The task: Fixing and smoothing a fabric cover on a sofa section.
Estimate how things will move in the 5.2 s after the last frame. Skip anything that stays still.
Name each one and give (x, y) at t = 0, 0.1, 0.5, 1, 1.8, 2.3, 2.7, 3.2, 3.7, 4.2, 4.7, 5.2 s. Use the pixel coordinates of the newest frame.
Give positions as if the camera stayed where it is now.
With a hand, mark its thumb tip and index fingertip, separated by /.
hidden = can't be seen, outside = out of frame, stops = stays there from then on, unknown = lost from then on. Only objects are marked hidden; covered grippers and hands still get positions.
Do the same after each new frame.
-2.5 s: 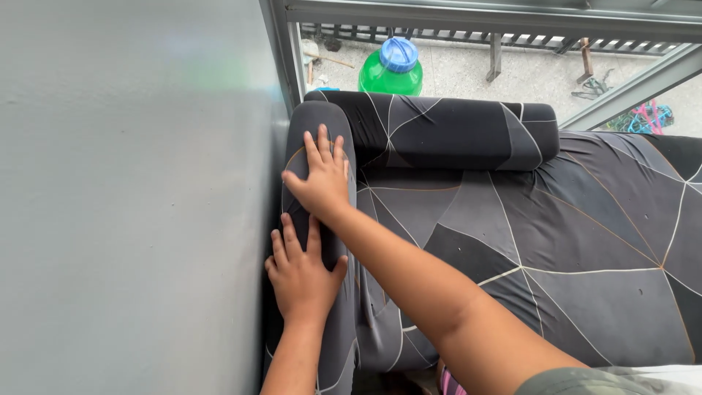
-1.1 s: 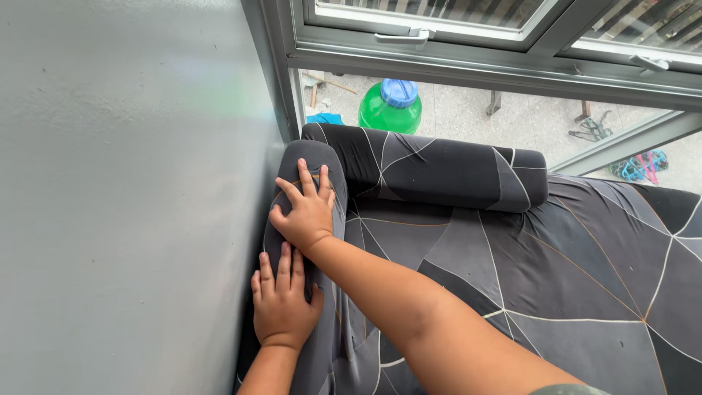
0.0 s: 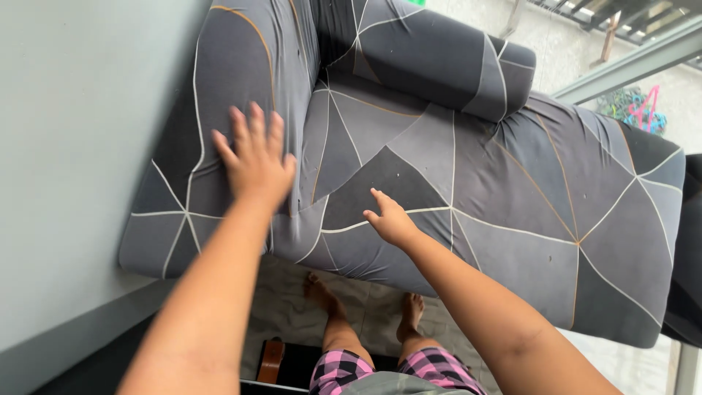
grey geometric-patterned sofa cover: (451, 207) (451, 207) (451, 207) (451, 207) (451, 207) (450, 193) (442, 189) (436, 178) (430, 159) (425, 149) (423, 151) (423, 161)
left hand: (291, 158)/(274, 114) (321, 184)/(305, 142) (431, 226)/(424, 181) (490, 233)/(487, 196) (365, 218)/(342, 204) (334, 213)/(311, 208) (348, 209)/(327, 199) (327, 190)/(314, 181) (322, 184)/(305, 178) (319, 197)/(300, 197) (323, 204)/(300, 210) (296, 202)/(282, 207)
right hand: (367, 215)/(375, 191) (375, 211)/(385, 185) (484, 228)/(495, 204) (551, 263)/(555, 249) (444, 230)/(447, 210) (451, 196)/(449, 202) (434, 187)/(436, 186) (429, 129)/(435, 119) (364, 166)/(356, 147) (363, 222)/(344, 208) (380, 258)/(366, 264) (345, 134)/(348, 128)

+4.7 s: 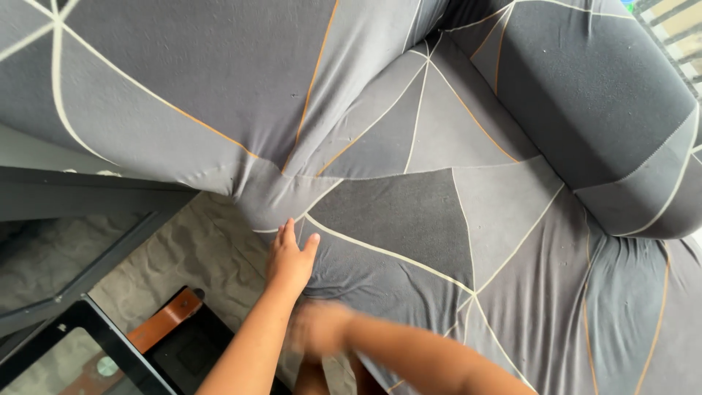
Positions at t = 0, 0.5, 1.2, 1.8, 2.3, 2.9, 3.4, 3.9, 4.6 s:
grey geometric-patterned sofa cover: (473, 294) (459, 302) (474, 296) (493, 291) (480, 300) (494, 237) (481, 244) (460, 249) (445, 253)
left hand: (317, 234)/(289, 215) (293, 203)/(276, 194) (204, 276)/(180, 275) (315, 216)/(295, 193) (337, 236)/(331, 230) (330, 152)/(323, 152) (337, 173)/(330, 168) (329, 171)/(320, 149) (329, 157)/(314, 143)
right hand: (317, 345)/(297, 336) (403, 189)/(411, 186) (406, 181)/(426, 167) (408, 243)/(409, 246) (461, 245)/(460, 255) (485, 161)/(475, 171) (440, 164)/(441, 152) (433, 91)/(435, 91) (390, 109)/(396, 95)

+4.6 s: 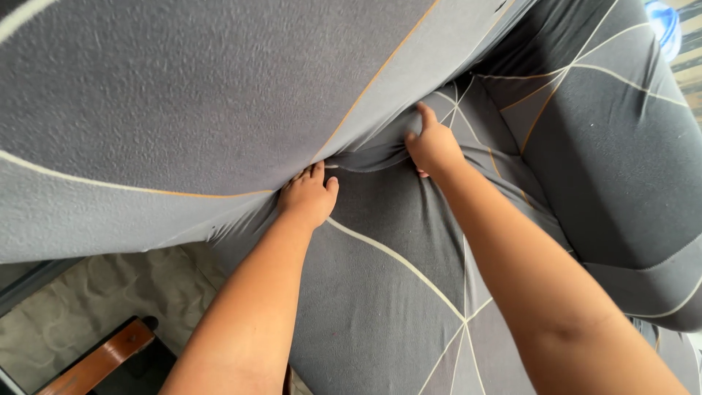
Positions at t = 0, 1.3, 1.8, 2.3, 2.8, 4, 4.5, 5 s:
grey geometric-patterned sofa cover: (465, 320) (469, 318) (466, 315) (472, 320) (482, 295) (462, 298) (473, 306) (474, 336)
left hand: (333, 178)/(316, 157) (346, 173)/(318, 154) (349, 162)/(323, 146) (342, 213)/(333, 181) (263, 203)/(259, 204) (264, 211)/(235, 190) (225, 227)/(222, 218) (311, 229)/(309, 204)
right hand: (411, 136)/(419, 120) (383, 111)/(399, 77) (392, 123)/(405, 109) (355, 137)/(367, 107) (314, 190)/(318, 176) (262, 191)/(286, 159) (223, 224)/(250, 186) (343, 226)/(331, 209)

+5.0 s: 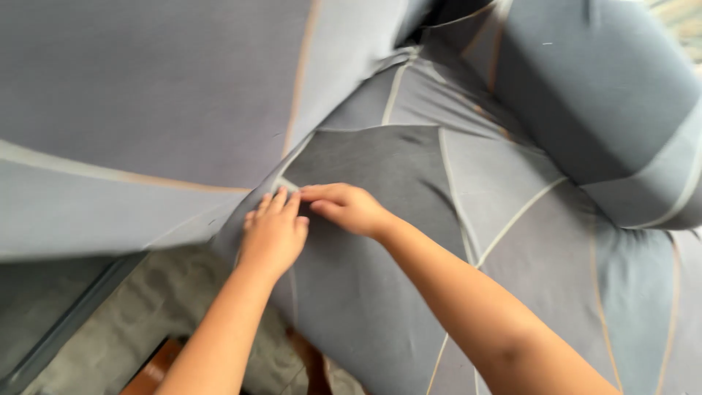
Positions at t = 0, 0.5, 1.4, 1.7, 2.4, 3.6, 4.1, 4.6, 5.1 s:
grey geometric-patterned sofa cover: (472, 274) (466, 263) (453, 225) (461, 225) (465, 238) (463, 236) (470, 224) (480, 211) (472, 218)
left hand: (294, 221)/(286, 199) (370, 153)/(352, 112) (404, 92)/(375, 41) (403, 79)/(379, 42) (410, 89)/(381, 38) (400, 135)/(363, 69) (400, 133)/(360, 71) (406, 130)/(369, 76) (399, 128)/(359, 68)
right hand: (320, 208)/(306, 195) (428, 89)/(439, 66) (380, 41)/(390, 28) (384, 39)/(397, 31) (404, 48)/(417, 46) (367, 41)/(372, 41) (366, 35)/(377, 22) (348, 66)/(354, 55) (384, 24)/outside

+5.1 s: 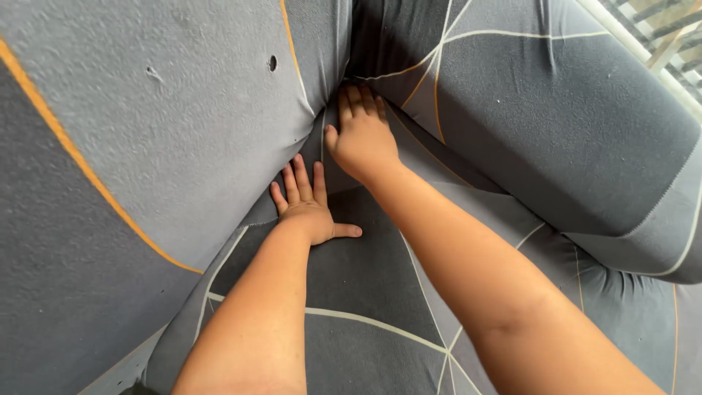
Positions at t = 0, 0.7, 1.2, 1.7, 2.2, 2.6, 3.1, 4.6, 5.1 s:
grey geometric-patterned sofa cover: (449, 351) (448, 350) (441, 352) (422, 380) outside (403, 380) (415, 356) (427, 358) (412, 320)
left hand: (362, 232)/(313, 163) (363, 230)/(317, 159) (359, 225)/(312, 154) (335, 186)/(311, 144) (335, 186)/(297, 153) (301, 204)/(283, 162) (293, 205)/(251, 168) (584, 324)/(650, 285) (577, 277)/(648, 210)
right hand: (328, 124)/(343, 90) (359, 137)/(372, 98) (418, 144)/(429, 132) (445, 233)/(460, 213) (435, 225)/(434, 211) (438, 212)/(439, 193) (438, 207)/(457, 180) (554, 338)/(552, 324) (610, 299)/(632, 297)

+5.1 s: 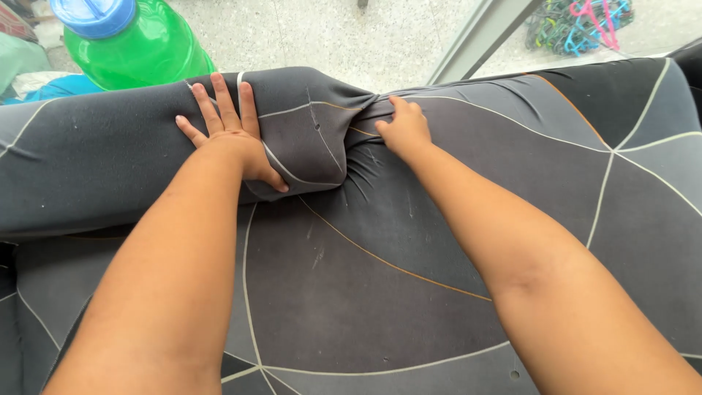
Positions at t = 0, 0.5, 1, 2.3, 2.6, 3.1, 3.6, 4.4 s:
grey geometric-patterned sofa cover: (260, 366) (235, 342) (226, 340) (251, 296) (246, 291) (231, 313) (272, 289) outside
left hand: (287, 188)/(240, 84) (286, 189)/(243, 87) (285, 187)/(240, 84) (287, 181)/(243, 83) (287, 178)/(242, 84) (287, 163)/(243, 64) (300, 166)/(249, 70) unknown
right hand: (379, 125)/(392, 97) (349, 95)/(347, 94) (341, 129)/(333, 119) (326, 143)/(319, 110) (325, 144)/(323, 115) (333, 154)/(322, 128) (346, 150)/(324, 122) (461, 318)/(474, 292)

